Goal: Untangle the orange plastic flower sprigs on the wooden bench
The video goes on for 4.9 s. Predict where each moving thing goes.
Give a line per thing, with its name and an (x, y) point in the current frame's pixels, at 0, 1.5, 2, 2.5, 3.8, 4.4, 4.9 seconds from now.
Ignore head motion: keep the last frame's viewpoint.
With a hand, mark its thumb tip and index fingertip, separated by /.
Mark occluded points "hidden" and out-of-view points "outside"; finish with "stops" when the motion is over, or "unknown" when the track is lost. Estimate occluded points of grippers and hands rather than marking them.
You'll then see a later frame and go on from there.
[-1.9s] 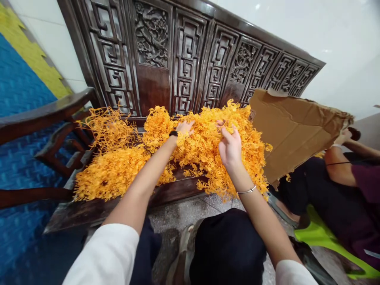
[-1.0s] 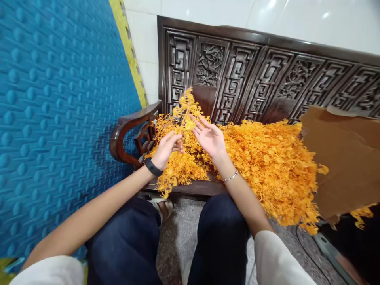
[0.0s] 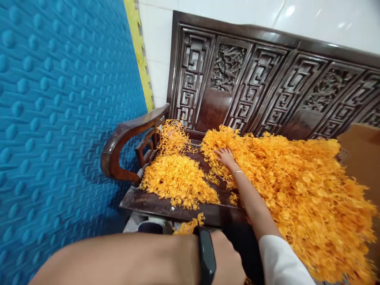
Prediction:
orange plastic flower sprig: (191, 226) (217, 267) (212, 270) (204, 269) (190, 176) (173, 191) (155, 211)
left hand: outside/(220, 282) (214, 250)/(208, 237) (204, 253)/(198, 243) (207, 225)/(208, 214) (195, 183)/(188, 164) (176, 197)/(173, 175) (159, 198)/(152, 184)
right hand: (217, 157)/(215, 151) (199, 202)/(185, 190) (173, 220)/(170, 215) (151, 254)/(144, 237) (220, 160)/(206, 154) (195, 172)/(193, 169) (161, 201)/(163, 195)

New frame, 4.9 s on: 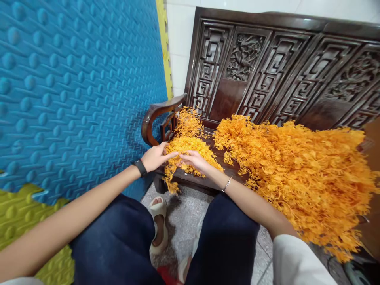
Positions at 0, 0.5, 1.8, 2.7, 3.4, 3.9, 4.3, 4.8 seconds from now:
left hand: (177, 155)/(171, 149) (190, 154)/(192, 147) (186, 140)/(183, 144) (183, 146)/(183, 147) (187, 155)/(182, 157) (193, 148)/(187, 153) (183, 154)/(180, 150) (186, 152)/(183, 152)
right hand: (178, 157)/(179, 156) (185, 150)/(190, 149) (206, 134)/(206, 134) (182, 155)/(182, 149) (185, 152)/(188, 148) (213, 128)/(217, 126) (201, 141)/(202, 138) (200, 143)/(200, 136)

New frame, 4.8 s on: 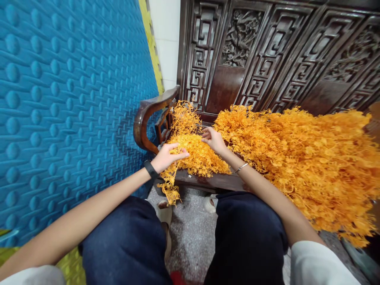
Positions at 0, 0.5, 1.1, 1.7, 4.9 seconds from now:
orange plastic flower sprig: (170, 176) (168, 177) (166, 177) (175, 177) (182, 196)
left hand: (190, 155)/(186, 154) (190, 157)/(185, 157) (191, 160)/(186, 158) (190, 148)/(185, 156) (240, 166)/(234, 128)
right hand: (202, 140)/(201, 133) (205, 141)/(198, 140) (188, 152)/(185, 146) (197, 137)/(202, 138) (188, 145)/(190, 145)

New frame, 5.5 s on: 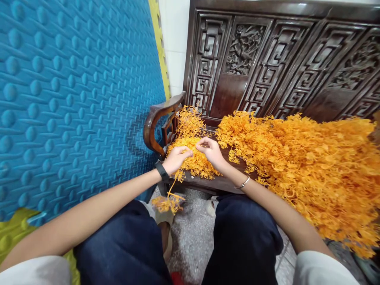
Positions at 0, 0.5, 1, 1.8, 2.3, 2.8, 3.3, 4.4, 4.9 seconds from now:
orange plastic flower sprig: (173, 186) (174, 191) (169, 179) (182, 178) (181, 180) (191, 176) (185, 179) (186, 177) (183, 178)
left hand: (193, 153)/(193, 158) (192, 157)/(190, 163) (184, 164)/(184, 163) (190, 148)/(193, 151) (192, 153)/(188, 160) (200, 152)/(190, 159) (196, 155)/(191, 162) (198, 157)/(192, 156) (194, 160)/(191, 163)
right hand: (195, 147)/(198, 147) (223, 119)/(225, 119) (207, 142)/(208, 141) (192, 152)/(192, 148) (191, 153)/(196, 153) (216, 139)/(219, 138) (218, 153)/(220, 151) (191, 160)/(197, 156) (214, 143)/(218, 145)

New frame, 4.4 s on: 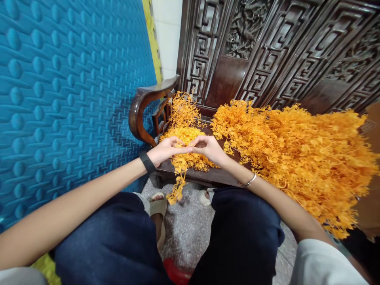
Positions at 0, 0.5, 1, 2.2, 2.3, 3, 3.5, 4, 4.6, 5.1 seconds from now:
orange plastic flower sprig: (179, 170) (176, 172) (174, 171) (185, 173) (184, 173) (174, 171) (178, 168) (190, 153) (194, 170) (188, 164)
left hand: (193, 149)/(186, 148) (189, 152)/(185, 155) (180, 148)/(177, 150) (187, 143)/(188, 148) (186, 144)/(186, 146) (188, 149)/(181, 157) (197, 140)/(194, 147) (195, 116)/(191, 127) (205, 126)/(201, 139) (190, 123)/(190, 137)
right hand: (186, 152)/(192, 148) (211, 134)/(215, 135) (213, 144)/(214, 143) (181, 162)/(190, 160) (180, 164)/(189, 160) (191, 148)/(197, 143) (203, 131)/(211, 132) (216, 109)/(221, 110) (207, 135)/(205, 133) (193, 138)/(189, 132)

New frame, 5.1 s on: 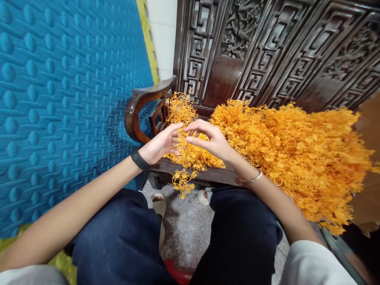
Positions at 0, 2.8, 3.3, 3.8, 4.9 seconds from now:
orange plastic flower sprig: (184, 165) (165, 171) (165, 170) (168, 171) (172, 170)
left hand: (185, 123)/(186, 137) (188, 149)/(188, 142) (189, 148)/(189, 142) (187, 144)/(179, 150) (191, 144)/(187, 141)

